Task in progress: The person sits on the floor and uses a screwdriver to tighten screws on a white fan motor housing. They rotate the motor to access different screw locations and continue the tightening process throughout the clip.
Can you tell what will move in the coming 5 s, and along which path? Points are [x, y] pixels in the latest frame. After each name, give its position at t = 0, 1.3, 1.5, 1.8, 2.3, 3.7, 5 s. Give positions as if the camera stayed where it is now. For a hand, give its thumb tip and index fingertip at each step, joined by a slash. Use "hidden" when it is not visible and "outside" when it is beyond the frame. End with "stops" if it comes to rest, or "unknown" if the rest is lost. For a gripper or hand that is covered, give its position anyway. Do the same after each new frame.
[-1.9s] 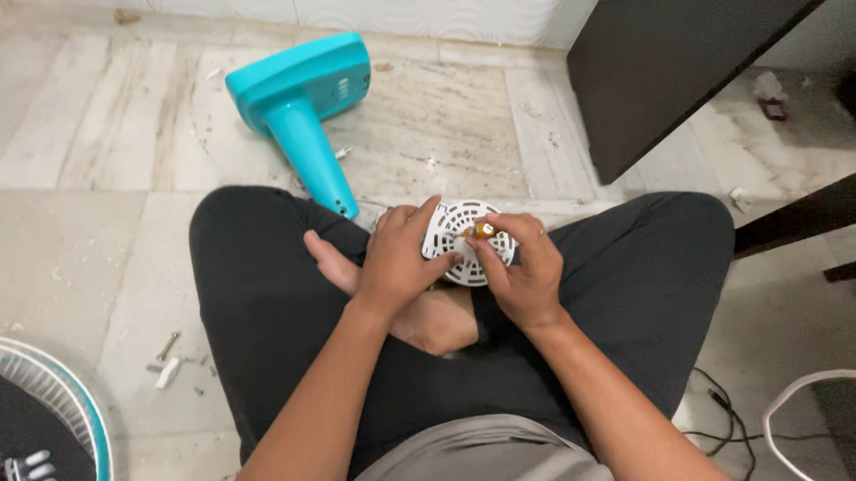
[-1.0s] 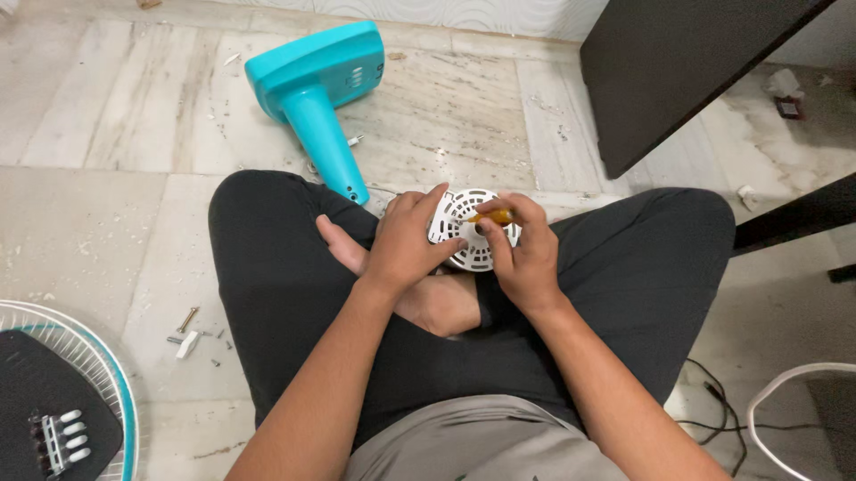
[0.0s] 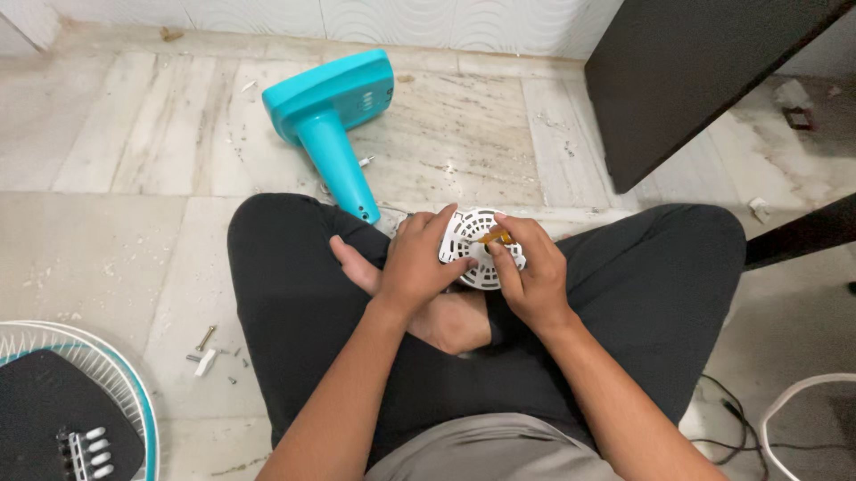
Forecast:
right hand: [494, 243]/[499, 212] [490, 253]/[493, 214] [488, 252]/[491, 217] [494, 252]/[491, 216] [484, 249]/[491, 232] [502, 244]/[506, 209] [493, 239]/[497, 208]

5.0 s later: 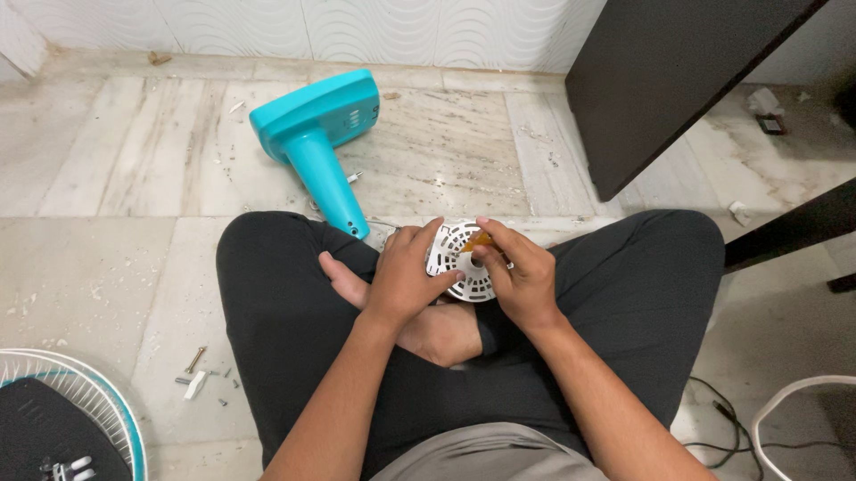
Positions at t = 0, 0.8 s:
white fan motor housing: [467, 262] [464, 242]
left hand: [460, 279]/[439, 219] [457, 246]/[468, 232]
right hand: [477, 248]/[479, 217] [367, 244]/[406, 236]

